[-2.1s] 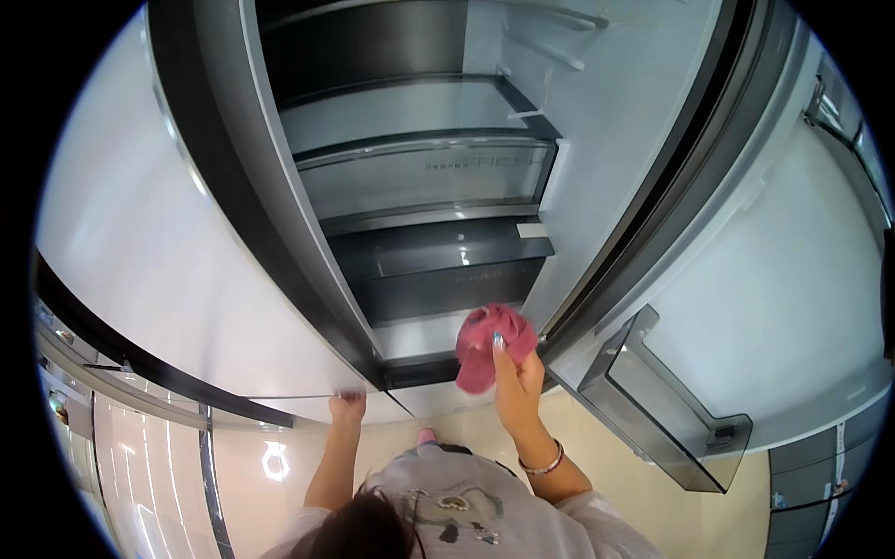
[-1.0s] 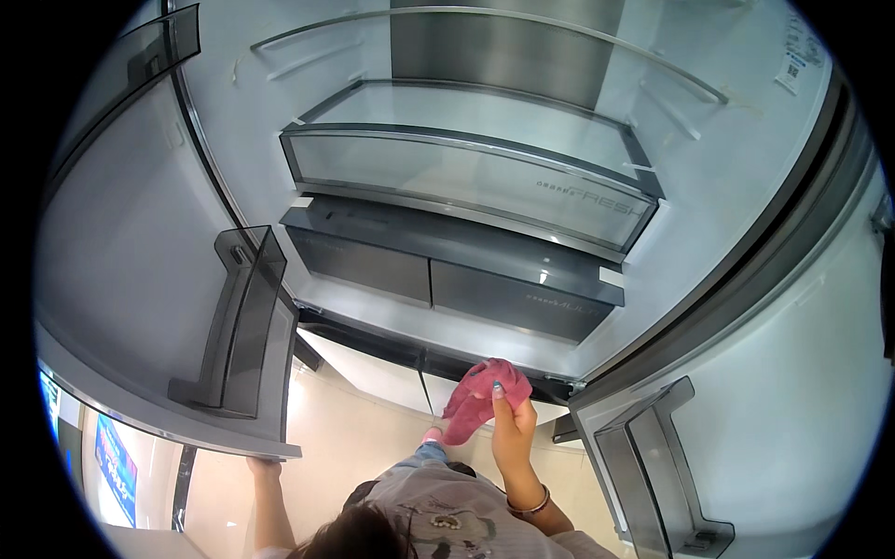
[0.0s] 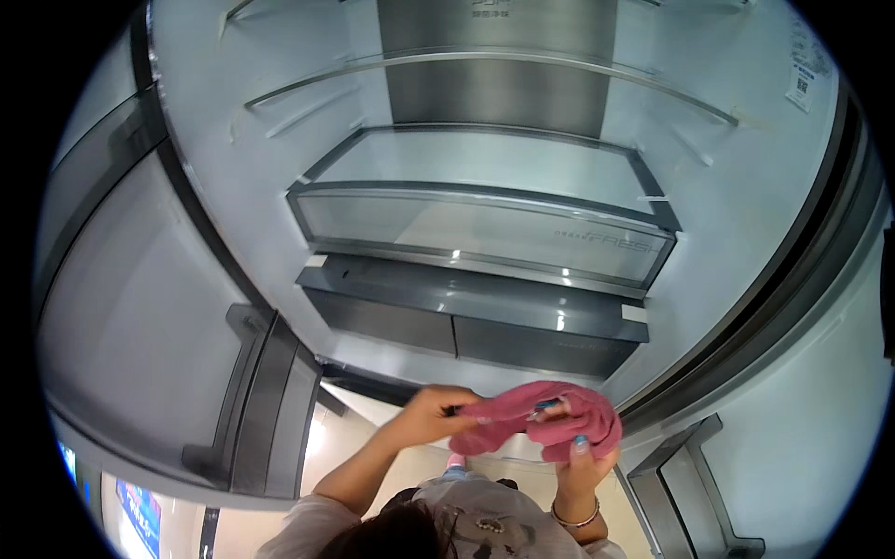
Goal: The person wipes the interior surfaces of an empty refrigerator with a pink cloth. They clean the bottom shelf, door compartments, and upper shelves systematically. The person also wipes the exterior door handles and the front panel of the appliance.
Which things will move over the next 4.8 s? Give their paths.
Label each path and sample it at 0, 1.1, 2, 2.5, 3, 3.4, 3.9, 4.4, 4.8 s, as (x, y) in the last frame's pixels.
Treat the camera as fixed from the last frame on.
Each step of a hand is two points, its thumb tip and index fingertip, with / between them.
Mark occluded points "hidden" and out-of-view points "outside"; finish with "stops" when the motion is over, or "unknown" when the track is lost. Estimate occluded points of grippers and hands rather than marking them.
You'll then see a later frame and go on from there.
pink cloth: (543, 411) (492, 189) (549, 198) (572, 195) (590, 182) (577, 171) (440, 154) (369, 171) (426, 179)
left hand: (478, 425)/(484, 411) (482, 155)/(482, 139) (573, 199)/(594, 183) (600, 181)/(615, 173) (608, 164)/(615, 157) (587, 155)/(591, 146) (442, 145)/(451, 135) (365, 163)/(371, 152) (438, 159)/(442, 148)
right hand: (573, 437)/(565, 407) (576, 168)/(591, 164) (595, 194)/(602, 184) (612, 185)/(625, 182) (614, 165)/(624, 159) (590, 153)/(599, 147) (450, 145)/(461, 131) (377, 164)/(384, 147) (444, 162)/(449, 147)

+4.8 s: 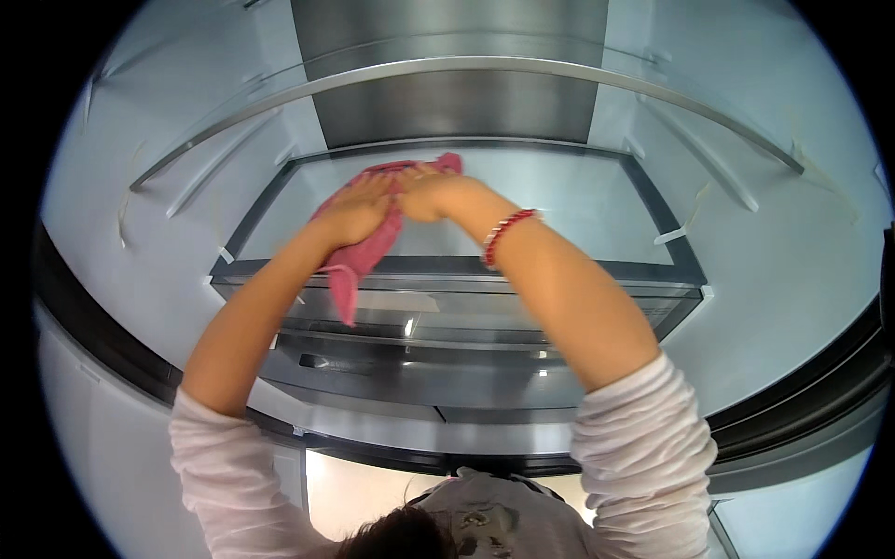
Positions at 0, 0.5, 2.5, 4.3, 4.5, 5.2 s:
pink cloth: (378, 224) (562, 217) (315, 199) (524, 262) (451, 259) (316, 294)
left hand: (389, 197)/(392, 178) (585, 198)/(585, 176) (311, 187)/(309, 174) (567, 244)/(562, 209) (473, 234)/(466, 203) (294, 315)/(289, 279)
right hand: (397, 200)/(402, 174) (587, 191)/(588, 173) (311, 182)/(318, 168) (569, 234)/(562, 210) (474, 225)/(471, 201) (298, 302)/(303, 266)

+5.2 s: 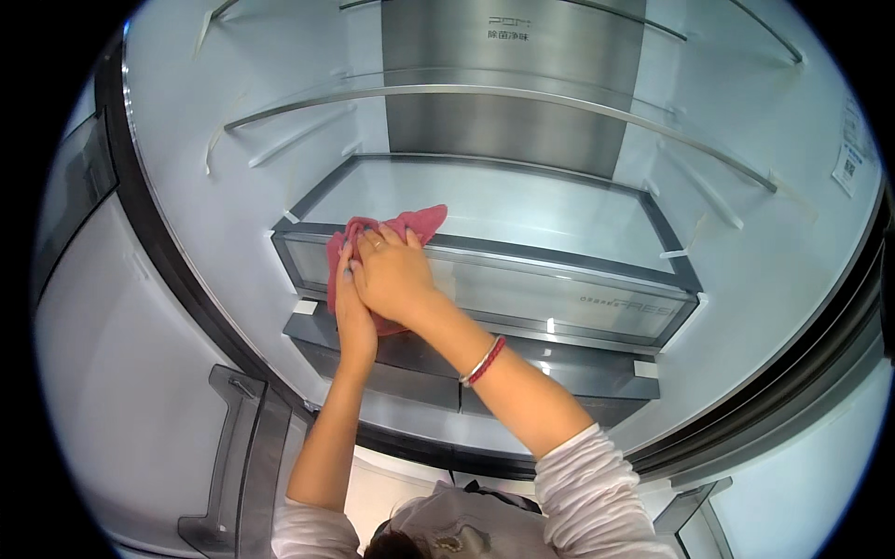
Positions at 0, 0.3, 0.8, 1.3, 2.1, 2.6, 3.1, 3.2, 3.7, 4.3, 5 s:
pink cloth: (375, 259) (372, 249) (397, 288) (460, 324) (463, 348) (568, 402) (560, 369) (561, 370) (457, 351) (343, 328) (344, 328)
left hand: (355, 270)/(353, 242) (360, 293)/(354, 260) (377, 335)/(385, 321) (436, 382)/(437, 354) (374, 331)/(417, 345) (500, 405)/(518, 388) (557, 411)/(575, 383) (559, 406)/(574, 374) (462, 370)/(464, 343) (342, 330)/(333, 315) (337, 340)/(323, 326)
right hand: (357, 263)/(365, 235) (363, 276)/(358, 243) (381, 331)/(372, 317) (494, 344)/(476, 339) (558, 341)/(549, 345) (645, 418)/(648, 402) (608, 391)/(629, 369) (601, 390)/(622, 369) (472, 390)/(490, 350) (349, 379)/(350, 326) (355, 391)/(349, 341)

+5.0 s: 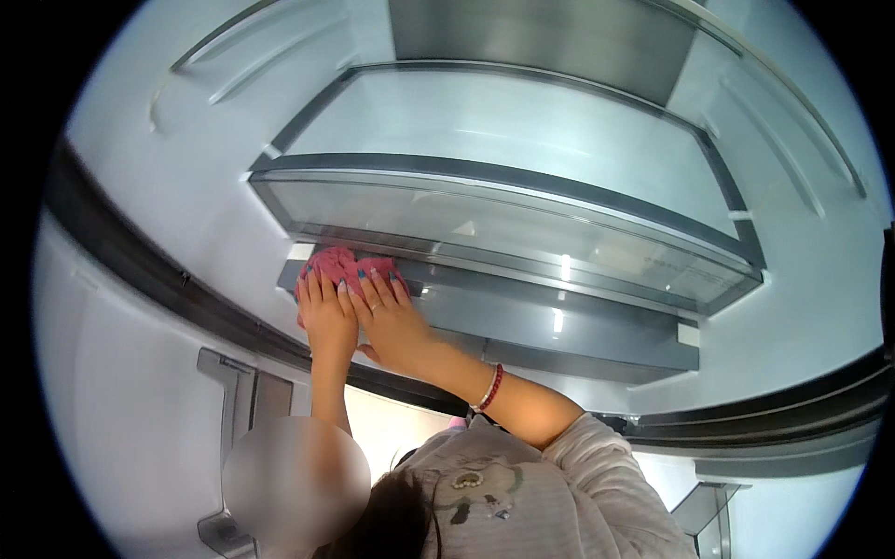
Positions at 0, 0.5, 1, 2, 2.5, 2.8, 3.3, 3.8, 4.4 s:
pink cloth: (347, 274) (504, 299) (615, 329) (594, 333) (412, 298) (342, 275) (345, 280) (545, 318) (612, 391)
left hand: (340, 288)/(324, 272) (517, 327)/(508, 299) (639, 364)/(645, 332) (603, 381)/(614, 351) (438, 322)/(431, 300) (342, 294)/(329, 275) (370, 310)/(335, 289) (555, 368)/(550, 332) (590, 416)/(603, 395)
right hand: (364, 346)/(353, 290) (524, 341)/(528, 309) (645, 370)/(654, 346) (619, 376)/(624, 358) (450, 342)/(444, 321) (362, 318)/(346, 292) (363, 328)/(351, 299) (563, 370)/(564, 345) (604, 413)/(611, 395)

